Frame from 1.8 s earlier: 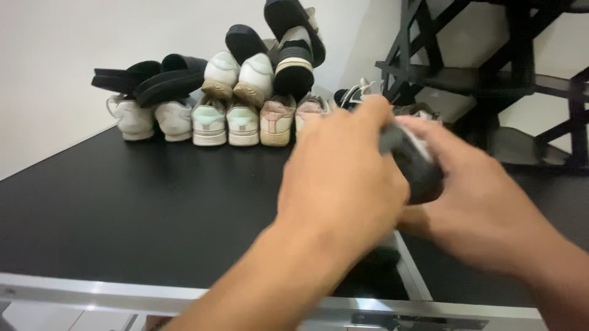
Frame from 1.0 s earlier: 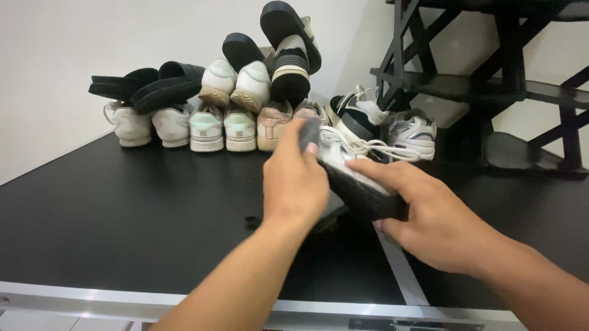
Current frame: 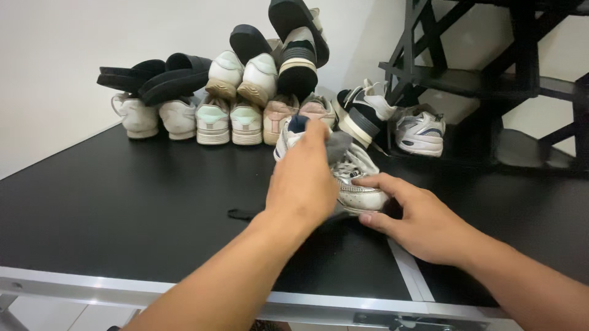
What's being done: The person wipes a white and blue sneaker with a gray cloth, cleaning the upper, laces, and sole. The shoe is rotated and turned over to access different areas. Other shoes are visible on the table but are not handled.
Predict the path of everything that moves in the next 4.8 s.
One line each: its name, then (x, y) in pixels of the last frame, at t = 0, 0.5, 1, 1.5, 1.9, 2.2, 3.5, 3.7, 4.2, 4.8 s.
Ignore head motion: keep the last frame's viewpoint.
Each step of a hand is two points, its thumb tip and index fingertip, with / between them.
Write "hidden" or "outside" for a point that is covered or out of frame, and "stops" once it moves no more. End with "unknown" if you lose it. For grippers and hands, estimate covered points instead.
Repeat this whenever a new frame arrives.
white and blue sneaker: (348, 175) (328, 155) (351, 176) (351, 176) (351, 176) (339, 168) (365, 178) (355, 191) (354, 182) (351, 179)
gray cloth: (337, 152) (367, 174) (328, 121) (409, 168) (433, 157) (446, 162) (404, 144) (384, 173) (401, 166) (404, 163)
left hand: (324, 168)/(327, 136) (356, 213)/(354, 172) (311, 150)/(314, 112) (379, 141)/(362, 141) (384, 209)/(338, 165) (382, 239)/(346, 181) (356, 237)/(354, 191) (354, 230)/(353, 183) (343, 240)/(346, 193) (339, 238)/(346, 191)
right hand: (360, 218)/(355, 185) (363, 219)/(357, 183) (395, 181)/(393, 145) (415, 156)/(412, 142) (442, 146)/(475, 139) (446, 148)/(470, 129) (394, 154)/(395, 137) (380, 184)/(377, 151) (388, 161)/(394, 157) (392, 160)/(402, 159)

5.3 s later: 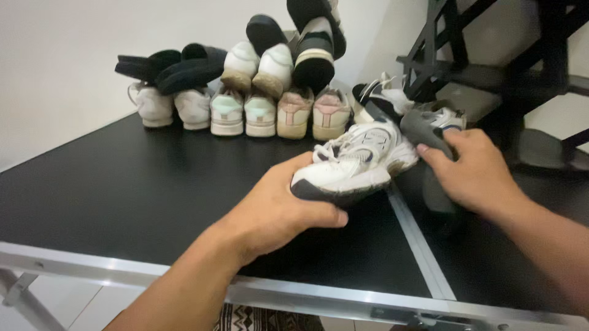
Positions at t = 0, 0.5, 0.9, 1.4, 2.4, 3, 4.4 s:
white and blue sneaker: (359, 160) (352, 149) (350, 149) (350, 139) (354, 141) (360, 142) (362, 143)
gray cloth: (433, 161) (405, 170) (396, 169) (391, 152) (395, 156) (403, 152) (423, 150)
left hand: (344, 216)/(349, 177) (331, 197)/(321, 143) (330, 198)/(329, 136) (318, 178)/(336, 128) (321, 181)/(339, 135) (315, 185)/(343, 146) (313, 185)/(341, 137)
right hand: (418, 150)/(432, 144) (406, 183)/(399, 142) (395, 185)/(385, 141) (385, 162)/(384, 135) (399, 172)/(394, 134) (407, 177)/(404, 134) (419, 158)/(428, 122)

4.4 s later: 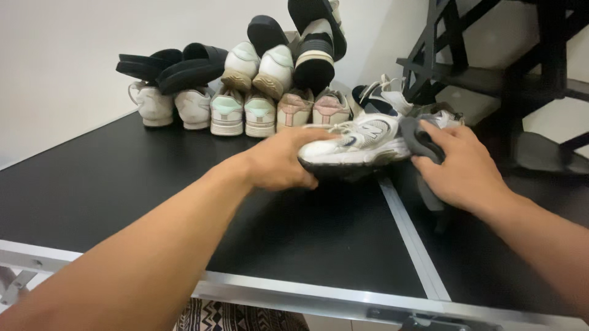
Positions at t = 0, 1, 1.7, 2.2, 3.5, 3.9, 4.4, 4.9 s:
white and blue sneaker: (361, 144) (362, 141) (360, 139) (367, 139) (371, 142) (399, 115) (411, 88) (405, 92)
gray cloth: (421, 152) (405, 146) (402, 148) (425, 163) (440, 164) (474, 121) (471, 99) (471, 97)
left hand: (312, 185)/(340, 138) (311, 168)/(330, 125) (313, 169)/(325, 120) (313, 166)/(327, 121) (323, 177)/(332, 130) (371, 135)/(371, 126) (390, 91)/(397, 107) (386, 95)/(381, 102)
right hand: (417, 160)/(426, 124) (409, 156)/(402, 126) (399, 158)/(392, 117) (411, 140)/(423, 116) (445, 136)/(448, 132) (497, 85)/(482, 74) (477, 92)/(491, 65) (467, 91)/(470, 53)

